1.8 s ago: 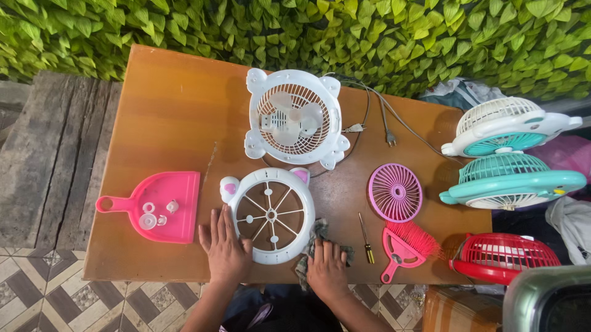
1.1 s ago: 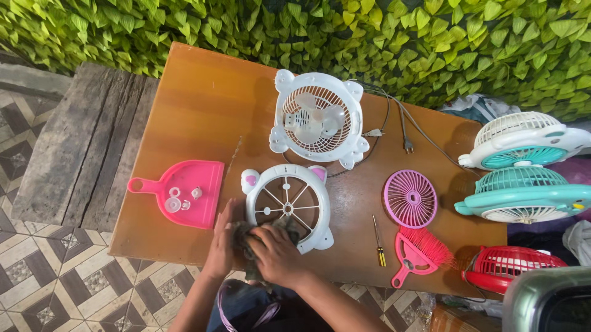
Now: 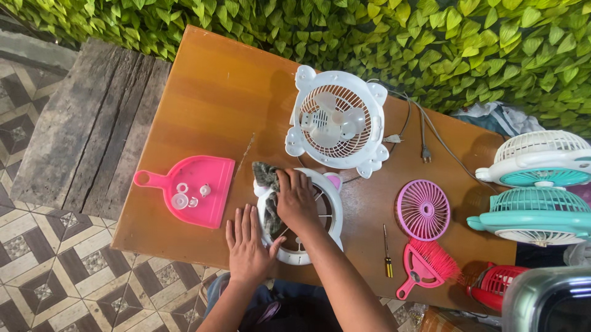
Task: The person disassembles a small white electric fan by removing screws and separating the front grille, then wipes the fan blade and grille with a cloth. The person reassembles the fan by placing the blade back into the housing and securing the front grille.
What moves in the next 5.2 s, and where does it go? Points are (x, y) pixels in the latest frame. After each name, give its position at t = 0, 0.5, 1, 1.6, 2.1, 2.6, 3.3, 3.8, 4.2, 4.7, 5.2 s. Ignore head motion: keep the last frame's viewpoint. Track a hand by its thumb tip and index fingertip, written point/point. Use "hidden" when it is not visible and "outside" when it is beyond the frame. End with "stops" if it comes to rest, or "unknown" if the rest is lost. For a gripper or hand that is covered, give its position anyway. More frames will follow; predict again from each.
grey-green cloth: (272, 196) (315, 208) (309, 235) (306, 225) (294, 211) (291, 230) (288, 192) (291, 189) (288, 189) (328, 194) (321, 231)
left hand: (278, 235)/(250, 208) (275, 238)/(263, 207) (276, 237)/(265, 207) (276, 239)/(265, 210) (271, 235)/(266, 209) (269, 239)/(262, 209) stops
right hand: (278, 194)/(279, 171) (326, 217)/(330, 194) (323, 248)/(317, 234) (311, 239)/(312, 218) (277, 230)/(280, 213) (294, 258)/(285, 248) (283, 220)/(280, 207) (291, 210)/(284, 198) (289, 210)/(281, 196) (323, 209)/(330, 198) (313, 245)/(319, 251)

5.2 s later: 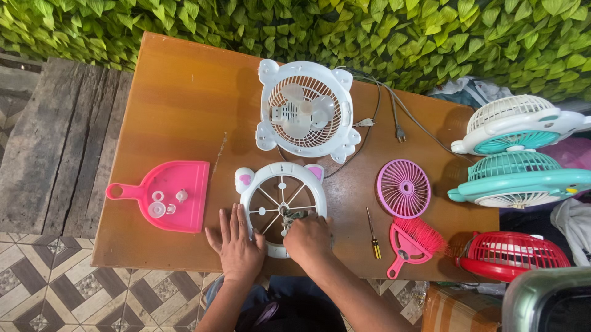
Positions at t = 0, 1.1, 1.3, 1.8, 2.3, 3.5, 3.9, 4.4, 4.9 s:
grey-green cloth: (300, 221) (353, 193) (358, 197) stops
white front grille with pink ears: (284, 209) (281, 214) (280, 214) (274, 225) (299, 213) (306, 110) (308, 119) (301, 157) (302, 160)
white fan body with blade: (306, 110) (306, 110) (306, 110) (306, 110) (306, 110) (306, 110) (310, 117) (304, 154) (304, 157)
left hand: (255, 233)/(236, 206) (256, 237)/(233, 215) (254, 236)/(233, 215) (237, 246)/(222, 221) (259, 236)/(242, 208) (271, 117)/(257, 107) (276, 124)/(263, 112) (265, 162)/(257, 152) (265, 163)/(259, 151)
right hand: (294, 236)/(300, 241) (356, 205)/(366, 195) (345, 222)/(363, 204) (330, 228)/(326, 219) (351, 229)/(353, 213) (342, 125)/(351, 118) (342, 135)/(347, 122) (339, 171)/(337, 164) (342, 171)/(338, 164)

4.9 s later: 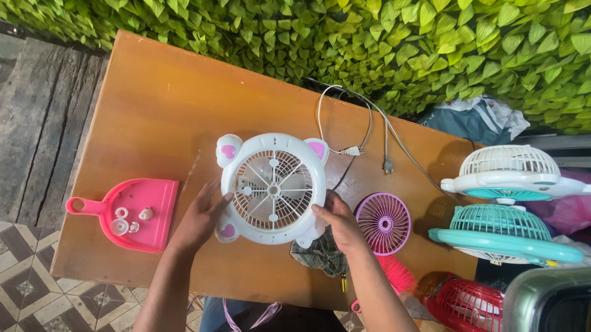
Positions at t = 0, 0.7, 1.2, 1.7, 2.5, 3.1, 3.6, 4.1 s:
white front grille with pink ears: (274, 190) (273, 192) (273, 187) (273, 186) (272, 197) (268, 218) (254, 275) (254, 296)
white fan body with blade: (274, 192) (273, 193) (272, 190) (273, 190) (272, 198) (268, 184) (261, 224) (254, 243)
left hand: (230, 195)/(228, 176) (232, 193)/(220, 170) (232, 188)/(218, 168) (233, 185)/(221, 169) (235, 204)/(226, 187) (221, 206)/(214, 186) (208, 236)/(212, 213) (207, 244)/(204, 217)
right hand: (317, 206)/(315, 193) (313, 195)/(321, 195) (313, 191)/(322, 189) (313, 189)/(320, 187) (312, 204)/(312, 193) (313, 223)/(329, 200) (304, 252)/(313, 244) (298, 261)/(297, 258)

